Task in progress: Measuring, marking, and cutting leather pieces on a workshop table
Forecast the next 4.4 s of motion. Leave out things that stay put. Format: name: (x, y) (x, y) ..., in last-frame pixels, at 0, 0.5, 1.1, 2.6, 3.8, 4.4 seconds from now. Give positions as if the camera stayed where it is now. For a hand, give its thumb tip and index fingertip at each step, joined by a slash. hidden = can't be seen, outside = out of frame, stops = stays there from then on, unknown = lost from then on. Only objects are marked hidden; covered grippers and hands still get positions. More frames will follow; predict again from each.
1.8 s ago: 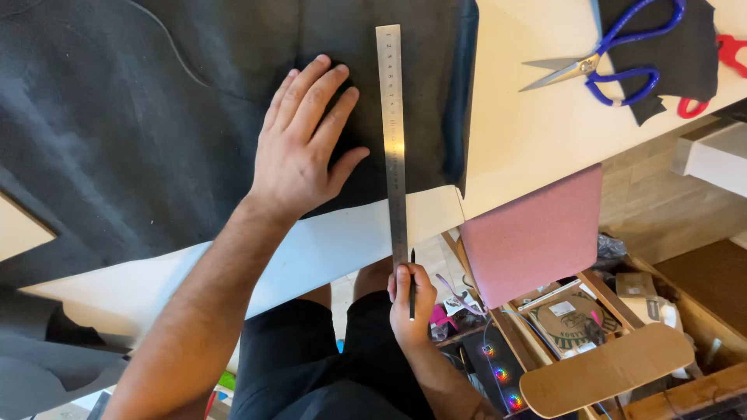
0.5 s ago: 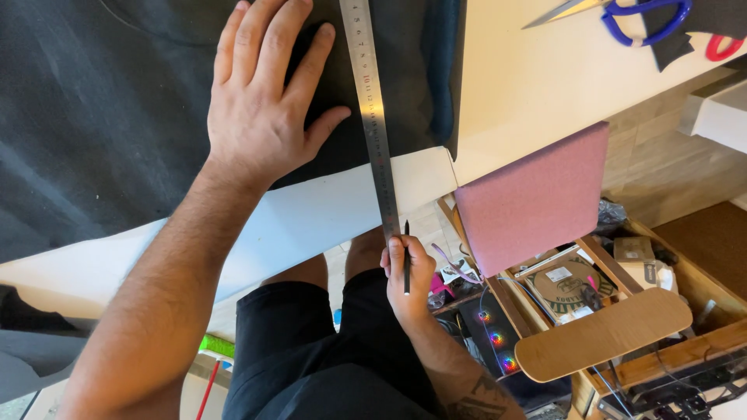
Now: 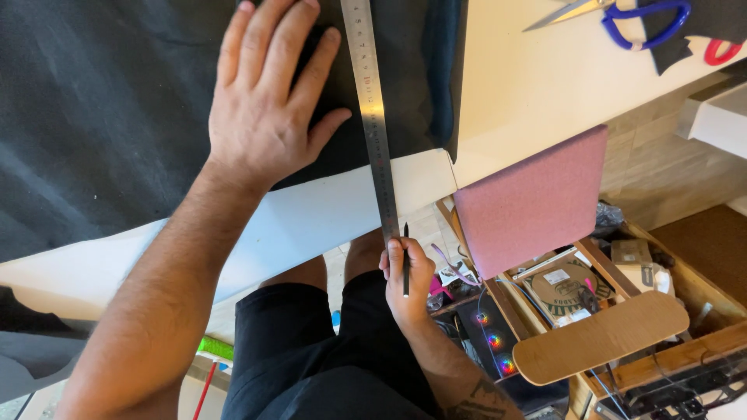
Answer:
black pen: (406, 261) (406, 263) (406, 264) (408, 263) (513, 53) outside
left hand: (362, 106)/(334, 31) (354, 99)/(364, 57) (349, 104)/(365, 51) (354, 100)/(365, 58) (368, 150)/(362, 61) (370, 144)/(356, 66)
right hand: (393, 241)/(385, 250) (392, 242)/(384, 256) (393, 243)/(384, 254) (394, 243)/(385, 252) (480, 36)/(486, 25) outside

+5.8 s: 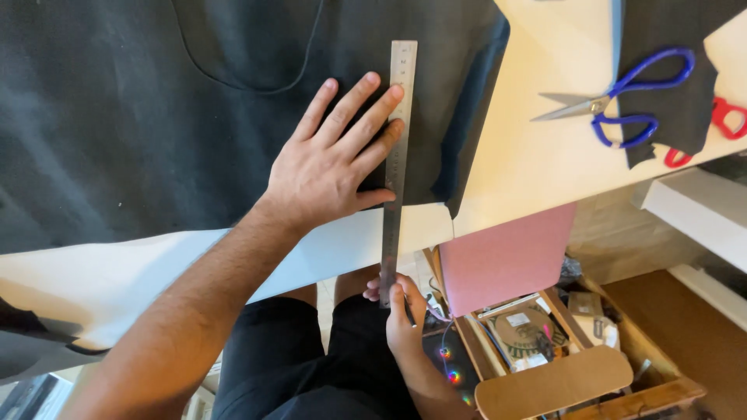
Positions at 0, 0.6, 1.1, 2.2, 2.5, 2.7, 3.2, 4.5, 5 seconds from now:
steel ruler: (396, 177) (364, 181) (365, 176) (366, 174) (366, 174) (366, 173) (362, 179) stops
black pen: (407, 308) (387, 321) (382, 308) (384, 305) (384, 305) (385, 306) (494, 283) (434, 32) (426, 36)
left hand: (389, 198)/(400, 124) (328, 178)/(327, 137) (362, 185)/(355, 126) (366, 177)/(359, 121) (369, 189)/(357, 119) (362, 199)/(357, 119) (360, 199)/(353, 120) stops
right hand: (396, 284)/(378, 279) (374, 294)/(364, 305) (370, 284)/(359, 295) (370, 281)/(361, 293) (370, 280)/(361, 294) (372, 283)/(360, 290) (480, 275)/(465, 251) (393, 30)/(390, 30) (388, 32)/(388, 33)

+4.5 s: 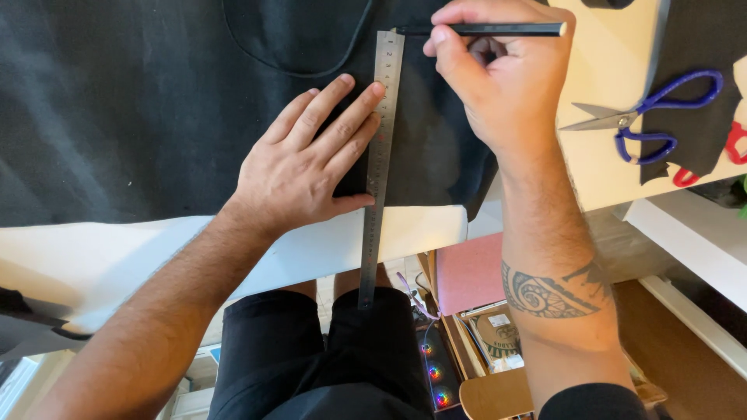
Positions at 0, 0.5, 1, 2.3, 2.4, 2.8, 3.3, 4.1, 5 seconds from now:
steel ruler: (378, 177) (376, 178) (373, 180) (345, 169) (344, 165) (345, 164) (345, 163) (340, 179) (342, 182)
black pen: (481, 29) (472, 32) (401, 307) (355, 305) (355, 303) (357, 303) (357, 302) (418, 285) (446, 38)
left hand: (376, 199)/(375, 114) (376, 198)/(373, 114) (368, 203)/(367, 118) (345, 166)/(338, 105) (344, 165)/(338, 103) (349, 164)/(339, 105) (350, 165)/(338, 104) (339, 165)/(335, 109) (337, 162)/(336, 106)
right hand: (438, 22)/(434, 22) (432, 24)/(433, 24) (395, 287)/(385, 277) (344, 285)/(335, 290) (344, 284)/(335, 290) (344, 284)/(336, 289) (344, 284)/(336, 291) (405, 287)/(406, 252) (413, 25)/(410, 27)

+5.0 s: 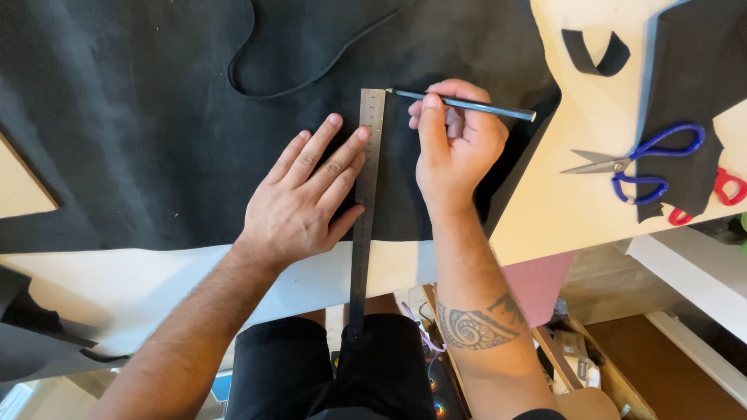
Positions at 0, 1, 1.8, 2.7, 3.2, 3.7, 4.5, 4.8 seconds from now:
steel ruler: (363, 218) (361, 219) (462, 204) outside stops
black pen: (462, 104) (461, 146) (464, 351) outside outside stops
blue-handled scissors: (621, 165) (621, 165) (621, 165) (621, 165) (628, 165) (626, 165) (575, 152) (602, 147)
left hand: (361, 201)/(363, 153) (360, 202)/(360, 154) (361, 217)/(343, 183) (368, 206)/(347, 175) (539, 267)/(549, 230) (582, 247)/(578, 224) (587, 251)/(575, 235) (533, 269)/(520, 254)
right hand: (434, 93)/(431, 93) (464, 157)/(464, 144) (463, 337)/(458, 322) outside (641, 183)/(662, 141) (646, 187)/(646, 135) (535, 170)/(568, 135) (550, 163)/(580, 131)

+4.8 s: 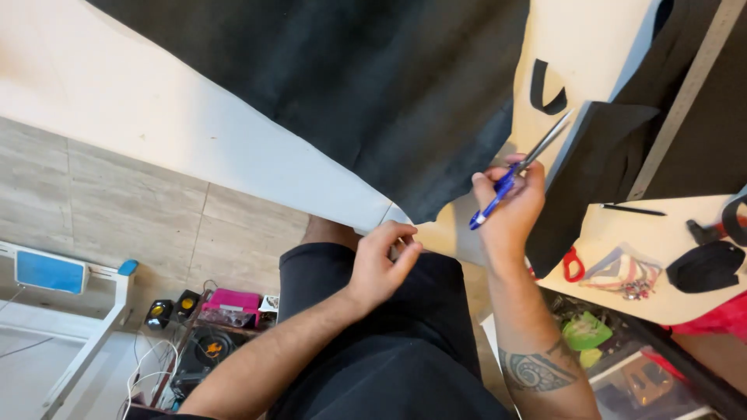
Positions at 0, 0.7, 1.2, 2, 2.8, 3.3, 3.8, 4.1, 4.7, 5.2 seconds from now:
blue-handled scissors: (516, 171) (520, 170) (466, 250) (398, 243) (399, 242) (398, 242) (409, 234) stops
large black leather sheet: (350, 70) (360, 41) (374, 55) (379, 95) (390, 113) (392, 111) (377, 110) (378, 109) (383, 112) (389, 114)
left hand: (420, 244)/(417, 229) (428, 215)/(427, 189) (427, 211)/(424, 187) (415, 221)/(407, 213) (425, 206)/(420, 199) (423, 206)/(420, 196) (405, 206)/(400, 216) (406, 210)/(400, 219) (405, 211)/(396, 222) (408, 217)/(402, 225)
right hand: (475, 172)/(507, 156) (478, 173)/(507, 156) (439, 244)/(450, 237) (383, 239)/(378, 236) (387, 235)/(379, 237) (384, 235)/(377, 237) (392, 228)/(386, 238) (396, 226)/(387, 238) stops

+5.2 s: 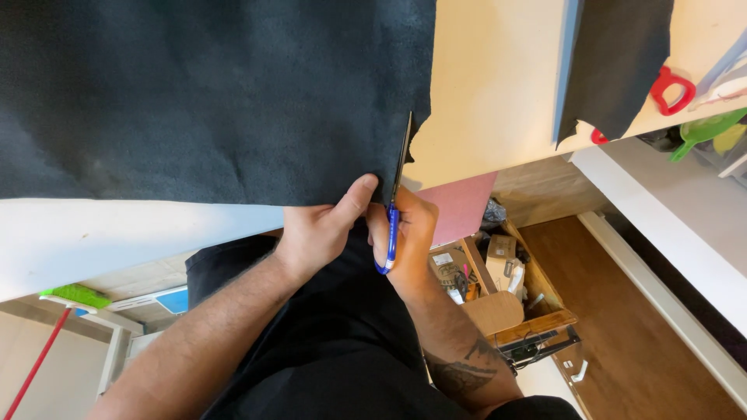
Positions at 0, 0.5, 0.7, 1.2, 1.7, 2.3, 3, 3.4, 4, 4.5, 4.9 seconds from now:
blue-handled scissors: (393, 198) (400, 183) (399, 189) (409, 172) (411, 162) (412, 155) (420, 138) (418, 141) (415, 131) (475, 168) (467, 65)
large black leather sheet: (216, 93) (218, 95) (223, 95) (222, 102) (219, 104) (221, 110) (216, 106) (209, 87) (209, 84) (150, 59) (100, 18)
left hand: (373, 187)/(373, 198) (375, 189)/(377, 185) (363, 187)/(367, 175) (355, 196)/(361, 183) (358, 206)/(363, 186) (356, 212)/(355, 182) (354, 221)/(349, 189) (355, 223)/(350, 193) (351, 215)/(349, 185) (351, 200)/(354, 191) (377, 192)/(333, 147)
right hand: (369, 200)/(370, 221) (373, 189)/(378, 209) (369, 192)/(379, 214) (372, 173)/(390, 194) (380, 151)/(392, 187) (385, 150)/(389, 183) (397, 132)/(404, 169) (389, 129)/(393, 167) (390, 121)/(399, 160) (433, 184)/(437, 152) (419, 102)/(458, 42)

